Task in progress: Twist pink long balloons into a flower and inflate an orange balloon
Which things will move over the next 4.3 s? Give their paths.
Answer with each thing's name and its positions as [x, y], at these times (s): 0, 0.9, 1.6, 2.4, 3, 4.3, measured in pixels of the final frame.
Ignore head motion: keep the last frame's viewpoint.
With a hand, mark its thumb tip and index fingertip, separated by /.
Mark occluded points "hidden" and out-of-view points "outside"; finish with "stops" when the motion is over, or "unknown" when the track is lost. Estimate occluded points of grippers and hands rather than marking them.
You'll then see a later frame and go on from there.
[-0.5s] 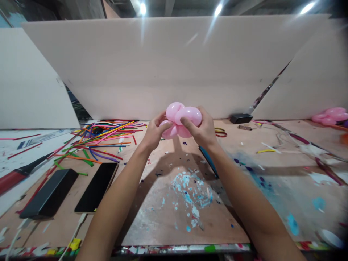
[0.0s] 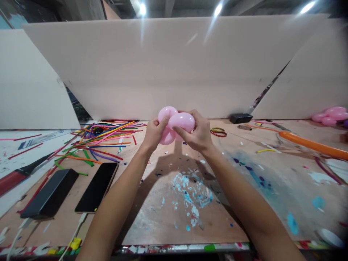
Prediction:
left hand: [170, 114]/[172, 122] [169, 116]/[169, 118] [171, 117]/[166, 112] [175, 118]/[169, 115] [178, 125]/[175, 122] [177, 122]/[165, 116]
right hand: [172, 128]/[179, 118] [192, 108]/[187, 117] [188, 109]/[187, 119] [186, 111]/[189, 114] [185, 113]/[194, 112] unknown

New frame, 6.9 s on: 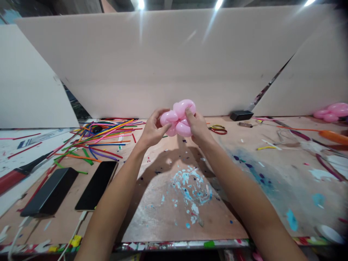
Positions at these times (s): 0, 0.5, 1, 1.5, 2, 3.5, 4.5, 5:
pink twisted balloon flower: [179, 117] [176, 120] [177, 117] [175, 113] [174, 114] [179, 127] [179, 122] [178, 119]
left hand: [174, 124]/[169, 110] [165, 123]/[166, 110] [174, 118]/[171, 115] [173, 119]/[169, 114] [173, 122]/[160, 105] [179, 132]/[178, 117] [182, 128]/[170, 114] [180, 133]/[171, 108]
right hand: [186, 106]/[182, 115] [182, 108]/[176, 113] [183, 108]/[178, 109] [186, 109]/[189, 104] [174, 121]/[179, 113] [177, 123]/[178, 116] [177, 120]/[183, 107] [180, 123]/[181, 112]

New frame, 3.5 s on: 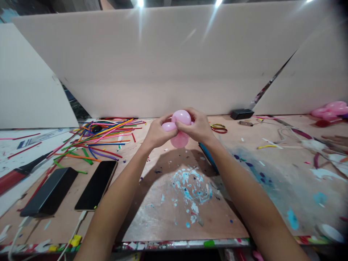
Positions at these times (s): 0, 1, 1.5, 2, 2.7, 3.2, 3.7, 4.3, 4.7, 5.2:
pink twisted balloon flower: [178, 126] [179, 121] [177, 118] [172, 114] [174, 115] [172, 116] [173, 118] [169, 117] [167, 108] [166, 112]
left hand: [178, 132]/[178, 116] [181, 128]/[169, 113] [179, 132]/[171, 107] [171, 122]/[166, 109] [174, 121]/[171, 115] [171, 118]/[169, 118] [172, 123]/[169, 120] [165, 119]/[166, 118] [168, 113]/[164, 109] [166, 113]/[164, 112]
right hand: [176, 122]/[177, 115] [177, 119]/[182, 106] [180, 122]/[181, 111] [174, 119]/[176, 113] [175, 119]/[174, 114] [175, 131]/[173, 122] [174, 136]/[169, 125] [175, 136]/[174, 117] [171, 118]/[169, 115] [171, 128]/[175, 116]

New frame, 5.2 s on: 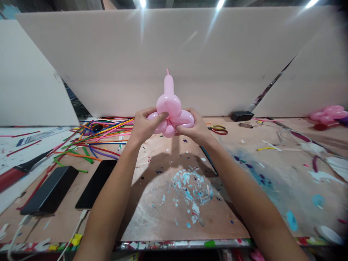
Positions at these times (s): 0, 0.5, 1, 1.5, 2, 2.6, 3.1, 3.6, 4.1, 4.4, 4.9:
left hand: [170, 113]/[168, 112] [171, 115]/[168, 118] [168, 112]/[165, 118] [165, 109]/[165, 118] [168, 111]/[168, 115] [165, 109]/[165, 112] [170, 116]/[161, 106] [174, 117]/[164, 110] [165, 111]/[163, 114] stops
right hand: [175, 128]/[179, 116] [178, 130]/[179, 121] [176, 130]/[180, 122] [178, 128]/[179, 119] [181, 126]/[176, 118] [182, 116]/[178, 113] [184, 118]/[182, 114] [172, 126]/[180, 110] [175, 119]/[179, 109] [179, 115]/[175, 117] [179, 115]/[175, 121]

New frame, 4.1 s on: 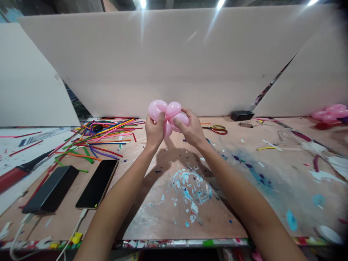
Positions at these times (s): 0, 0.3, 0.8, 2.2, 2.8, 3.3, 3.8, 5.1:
pink twisted balloon flower: [169, 117] [170, 118] [169, 117] [173, 118] [175, 128] [184, 136] [166, 135] [168, 145]
left hand: [163, 111]/[161, 114] [167, 112]/[162, 114] [167, 112]/[164, 114] [175, 125]/[171, 111] [174, 119]/[173, 117] [176, 146]/[182, 133] [177, 151]/[187, 137] [175, 139]/[176, 146]
right hand: [173, 119]/[177, 109] [177, 115]/[173, 118] [176, 116]/[173, 121] [182, 113]/[176, 115] [187, 132]/[186, 117] [195, 136]/[195, 135] [192, 139]/[189, 144] [171, 140]/[174, 136]

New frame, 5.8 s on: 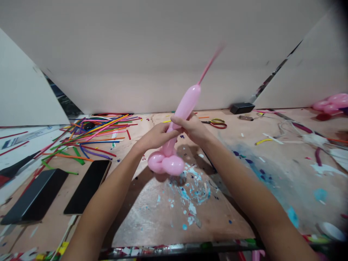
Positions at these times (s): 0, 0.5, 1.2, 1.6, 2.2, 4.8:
pink twisted balloon flower: [170, 144] [171, 147] [166, 130] [160, 122] [172, 135] [177, 119]
left hand: [182, 132]/[180, 135] [182, 123]/[184, 132] [150, 98]/[159, 108] [131, 94]/[140, 104] [167, 113]/[156, 114] [176, 146]/[177, 115]
right hand: [172, 117]/[175, 120] [176, 117]/[179, 121] [187, 106]/[168, 119] [191, 108]/[166, 124] [167, 142]/[166, 138] [172, 143]/[177, 140]

